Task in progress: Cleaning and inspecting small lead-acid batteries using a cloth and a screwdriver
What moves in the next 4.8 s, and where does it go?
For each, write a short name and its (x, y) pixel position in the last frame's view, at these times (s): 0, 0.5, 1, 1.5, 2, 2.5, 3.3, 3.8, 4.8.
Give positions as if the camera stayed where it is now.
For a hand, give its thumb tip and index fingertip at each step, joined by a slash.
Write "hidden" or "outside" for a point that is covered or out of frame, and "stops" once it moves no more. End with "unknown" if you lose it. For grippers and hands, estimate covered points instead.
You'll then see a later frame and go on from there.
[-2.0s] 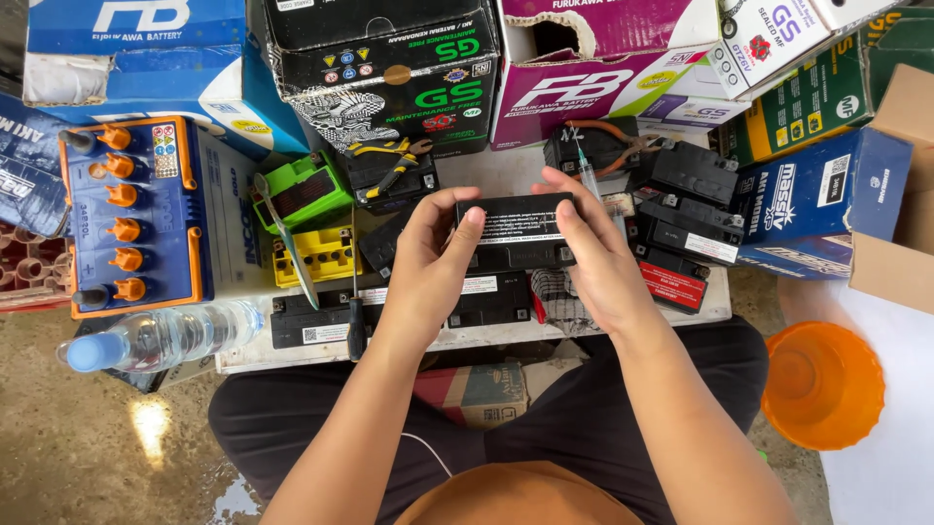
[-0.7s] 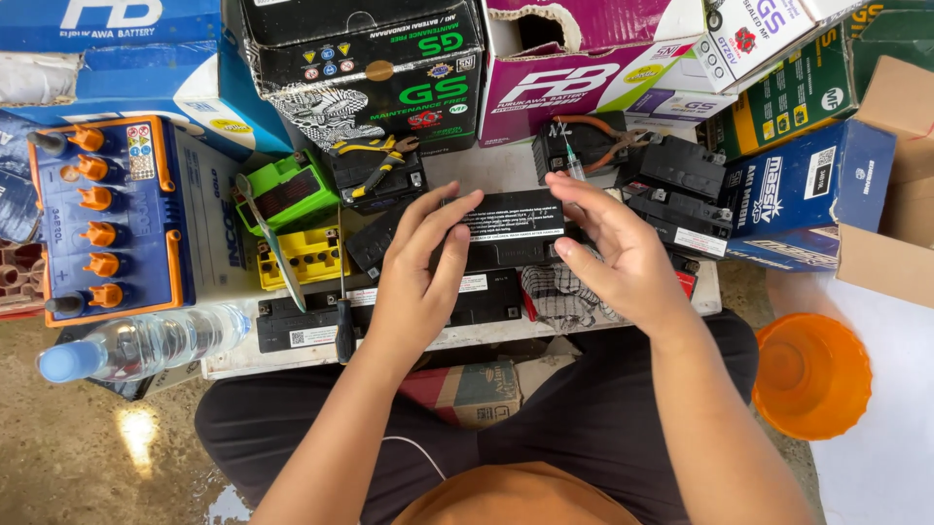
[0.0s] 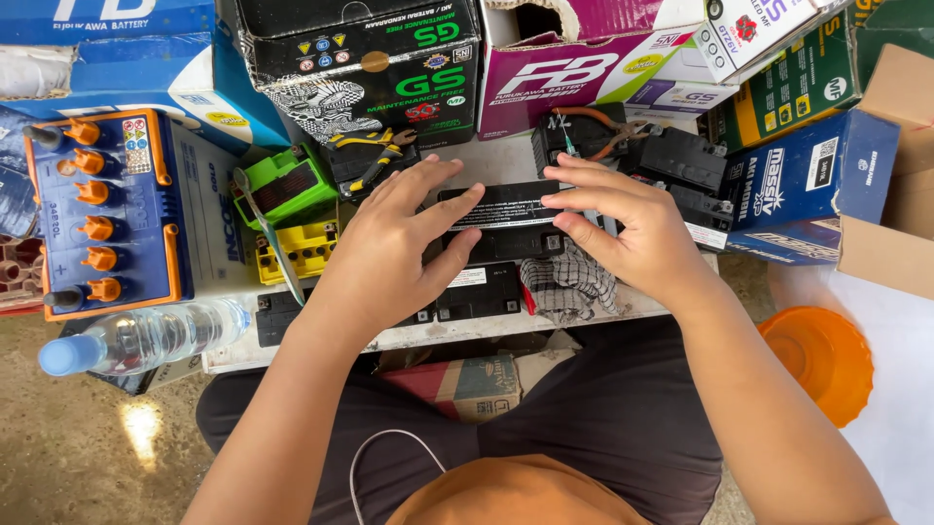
left hand: (473, 233)/(482, 198) (471, 220)/(475, 211) (469, 215)/(472, 208) (472, 211)/(472, 209) (467, 224)/(473, 222) (467, 218)/(438, 160) (466, 217)/(456, 175) (457, 222)/(456, 182) (453, 222)/(456, 182)
right hand: (553, 219)/(544, 201) (557, 206)/(547, 197) (560, 201)/(552, 180) (556, 196)/(558, 175) (549, 222)/(553, 197) (547, 231)/(554, 181) (554, 205)/(560, 163) (557, 215)/(554, 155) (552, 205)/(552, 146)

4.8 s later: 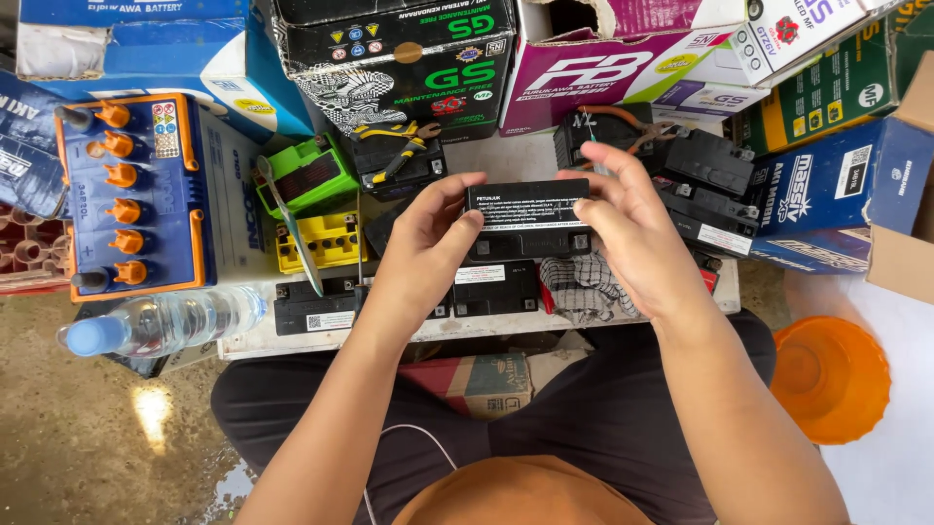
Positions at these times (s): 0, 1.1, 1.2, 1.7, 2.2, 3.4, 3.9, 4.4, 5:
left hand: (476, 219)/(481, 179) (472, 214)/(479, 168) (474, 211)/(480, 168) (475, 206)/(483, 170) (461, 201)/(481, 169) (478, 216)/(488, 178) (476, 214)/(485, 176) (470, 223)/(483, 179) (469, 221)/(485, 160)
right hand: (578, 206)/(580, 146) (543, 144)/(526, 130) (540, 142)/(522, 130) (562, 190)/(551, 147) (557, 192)/(553, 154) (577, 200)/(555, 160) stops

